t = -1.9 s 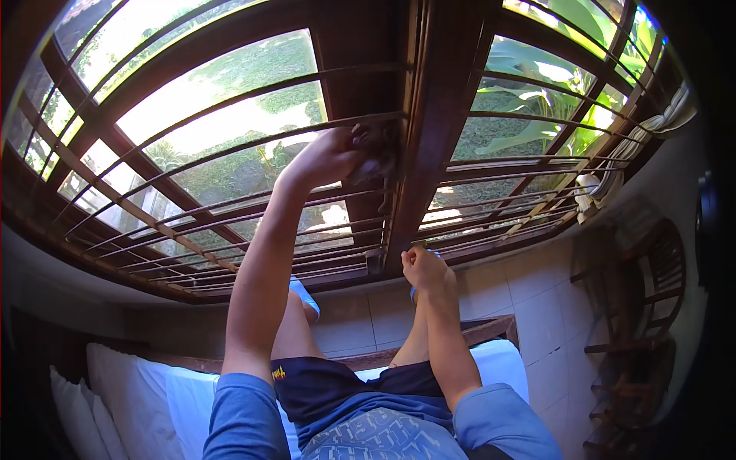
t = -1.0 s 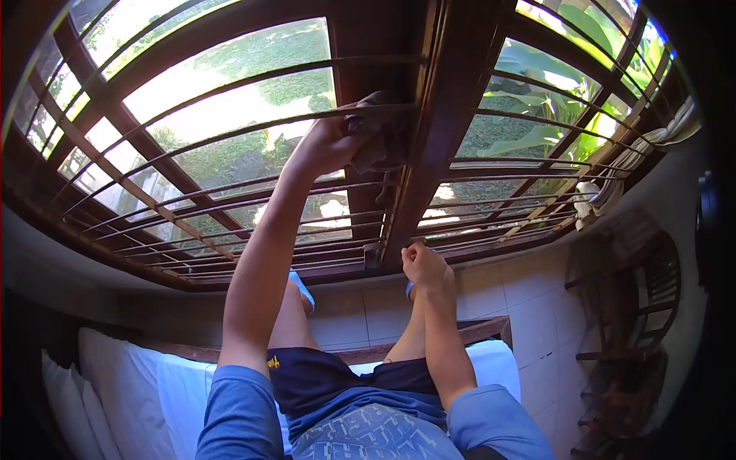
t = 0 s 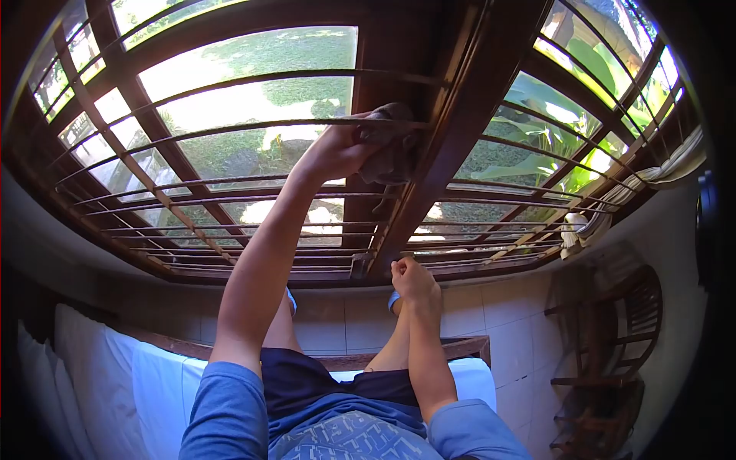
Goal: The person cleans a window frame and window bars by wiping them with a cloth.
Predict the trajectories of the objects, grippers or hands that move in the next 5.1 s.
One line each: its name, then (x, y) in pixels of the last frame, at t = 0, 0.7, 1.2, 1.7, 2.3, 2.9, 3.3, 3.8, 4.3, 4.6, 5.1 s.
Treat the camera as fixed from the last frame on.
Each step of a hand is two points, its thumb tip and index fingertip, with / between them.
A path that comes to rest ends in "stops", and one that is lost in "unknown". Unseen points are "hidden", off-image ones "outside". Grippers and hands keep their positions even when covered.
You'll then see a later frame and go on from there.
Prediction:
red and white checked cloth: (389, 146) (370, 144) (355, 193) (415, 29) (409, 73) (405, 82) (403, 86) (419, 66) (448, 34) (444, 42) (454, 35)
left hand: (387, 144)/(388, 145) (361, 142)/(368, 136) (339, 183)/(346, 162) (412, 36)/(411, 12) (403, 57)/(407, 74) (424, 58)/(426, 88) (420, 57)/(417, 83) (422, 53)/(408, 58) (433, 50)/(428, 45) (420, 61)/(416, 63) (437, 60)/(443, 46)

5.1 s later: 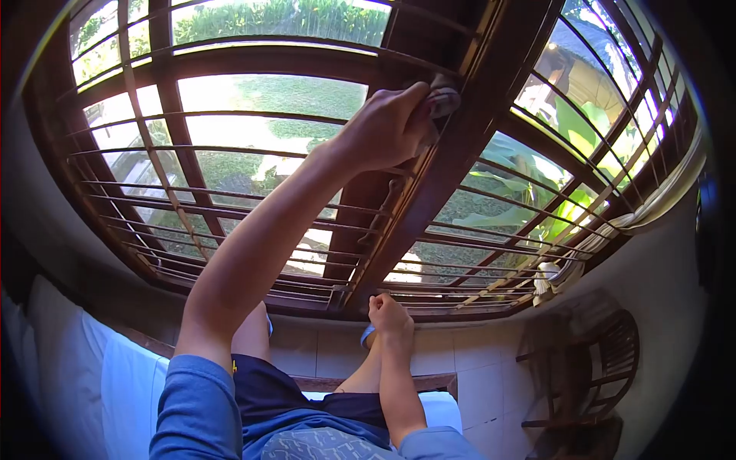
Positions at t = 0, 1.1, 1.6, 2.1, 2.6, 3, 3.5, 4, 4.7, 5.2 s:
red and white checked cloth: (440, 103) (434, 96) (430, 133) (328, 306) (321, 301) (313, 317) (329, 322) (324, 307) (324, 302) hidden
left hand: (425, 122)/(431, 111) (415, 105)/(417, 90) (427, 150)/(435, 132) (322, 302)/(329, 289) (315, 319)/(322, 303) (309, 329)/(314, 318) (244, 285)/(247, 288) (254, 280)/(256, 291) (264, 280)/(261, 290) (258, 282)/(255, 290)

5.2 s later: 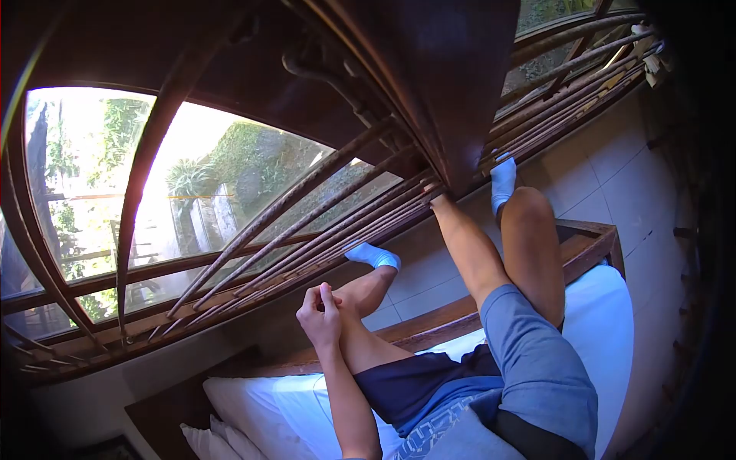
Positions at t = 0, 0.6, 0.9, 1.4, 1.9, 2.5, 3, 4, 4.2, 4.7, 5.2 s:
red and white checked cloth: hidden hidden hidden hidden (421, 192) (409, 192) (413, 187) (400, 173) (396, 170) (407, 166) (415, 189)
wooden window sash with glass panes: (167, 205) (167, 205) (167, 205) (167, 205) (167, 205) (167, 205) (174, 199) (171, 187) (169, 187) (170, 186) (167, 211)
left hand: (325, 288)/(330, 293) (323, 290)/(329, 294) (328, 287)/(332, 291) (333, 280)/(336, 285) (337, 280)/(338, 285) (334, 285)/(335, 288) (335, 282)/(335, 285) (338, 282)/(336, 284) (336, 283)/(335, 286) (335, 285)/(335, 288) (336, 275)/(307, 260)
right hand: (424, 166)/(417, 157) (423, 160)/(417, 152) (423, 166)/(417, 158) (419, 168)/(415, 164) (424, 181)/(421, 177) (416, 181)/(413, 177) (414, 179)/(411, 174) (411, 165)/(403, 163) (415, 166)/(407, 161) (401, 175)/(398, 164) (416, 180)/(415, 168)

